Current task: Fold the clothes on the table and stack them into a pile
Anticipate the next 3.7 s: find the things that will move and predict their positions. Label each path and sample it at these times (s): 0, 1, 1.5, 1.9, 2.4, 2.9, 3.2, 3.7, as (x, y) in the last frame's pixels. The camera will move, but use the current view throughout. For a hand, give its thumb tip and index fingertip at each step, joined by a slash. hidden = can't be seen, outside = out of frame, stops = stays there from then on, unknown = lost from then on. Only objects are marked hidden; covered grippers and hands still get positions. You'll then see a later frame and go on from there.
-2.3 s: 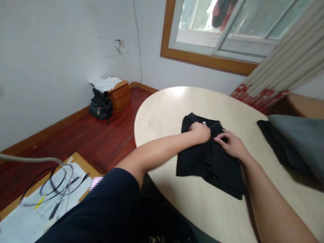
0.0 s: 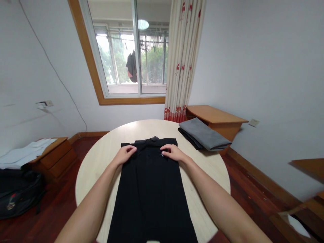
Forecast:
black polo shirt: (151, 189) (148, 183) (150, 187) (150, 187) (153, 193) (170, 179) (157, 165) (120, 131)
left hand: (138, 148)/(137, 149) (108, 139)/(104, 137) (135, 153)/(132, 146) (135, 145)/(136, 143) (159, 164)/(155, 145) (167, 184)/(167, 157) (143, 159)/(149, 147) (103, 138)/(105, 131)
right hand: (161, 152)/(160, 150) (179, 138)/(180, 132) (166, 153)/(164, 147) (159, 148)/(158, 147) (159, 148)/(157, 142) (180, 134)/(182, 132) (180, 135)/(180, 131) (141, 111)/(141, 108)

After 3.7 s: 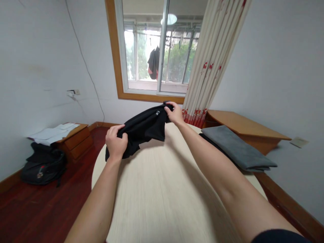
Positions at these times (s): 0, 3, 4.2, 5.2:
black polo shirt: (142, 129) (137, 147) stops
gray shirt with black lettering: (236, 148) (163, 161) (169, 163) (146, 190)
left hand: (124, 134)/(126, 126) (160, 151)/(147, 135) (155, 148)/(155, 149) (123, 131)/(136, 137)
right hand: (165, 110)/(164, 106) (172, 185)/(167, 156) (178, 160)/(178, 151) (183, 155)/(180, 153)

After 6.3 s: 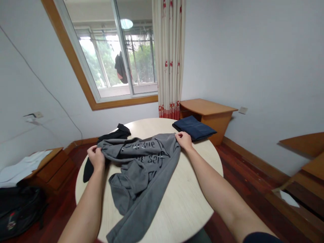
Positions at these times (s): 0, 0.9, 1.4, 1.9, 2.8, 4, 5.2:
gray shirt with black lettering: (140, 174) (142, 173) (142, 173) (142, 174) (145, 174) (158, 162) (110, 138)
right hand: (177, 134)/(177, 136) (169, 134)/(169, 136) (165, 140)/(167, 132) (150, 156)/(149, 153) (151, 144)/(149, 141) (177, 128)/(181, 124) (137, 132)/(136, 131)

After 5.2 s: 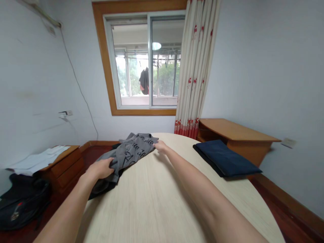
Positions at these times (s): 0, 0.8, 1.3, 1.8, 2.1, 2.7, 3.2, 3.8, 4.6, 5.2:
gray shirt with black lettering: (127, 154) (123, 162) stops
navy blue collared shirt: (227, 159) (228, 155) (177, 191) (170, 176) (166, 176) (170, 178) (170, 176) (169, 171) (164, 174) (163, 170)
left hand: (112, 168)/(114, 156) (148, 176)/(148, 169) (161, 177)/(162, 162) (154, 168)/(155, 171) (154, 165)/(152, 165) (159, 170)/(158, 166) (152, 171)/(149, 166) (158, 174)/(158, 178) (158, 181)/(153, 162) (121, 155)/(122, 159)
right hand: (153, 148)/(152, 146) (222, 161)/(220, 158) (191, 156)/(188, 153) (182, 168)/(182, 168) (177, 174)/(173, 164) (179, 169)/(176, 163) (191, 168)/(190, 166) (191, 169)/(189, 162) (195, 167)/(201, 155) (211, 162)/(208, 159)

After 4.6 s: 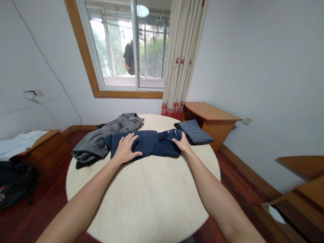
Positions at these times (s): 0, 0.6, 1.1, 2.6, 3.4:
navy blue collared shirt: (146, 144) (143, 140) (144, 149) (141, 157) (153, 145)
left hand: (140, 150)/(137, 136) (105, 130)/(107, 134) (140, 144)/(140, 137) (138, 146)/(140, 140) (137, 152)/(132, 147)
right hand: (173, 139)/(178, 130) (185, 134)/(183, 132) (169, 139)/(168, 136) (157, 154)/(155, 149) (198, 129)/(194, 125)

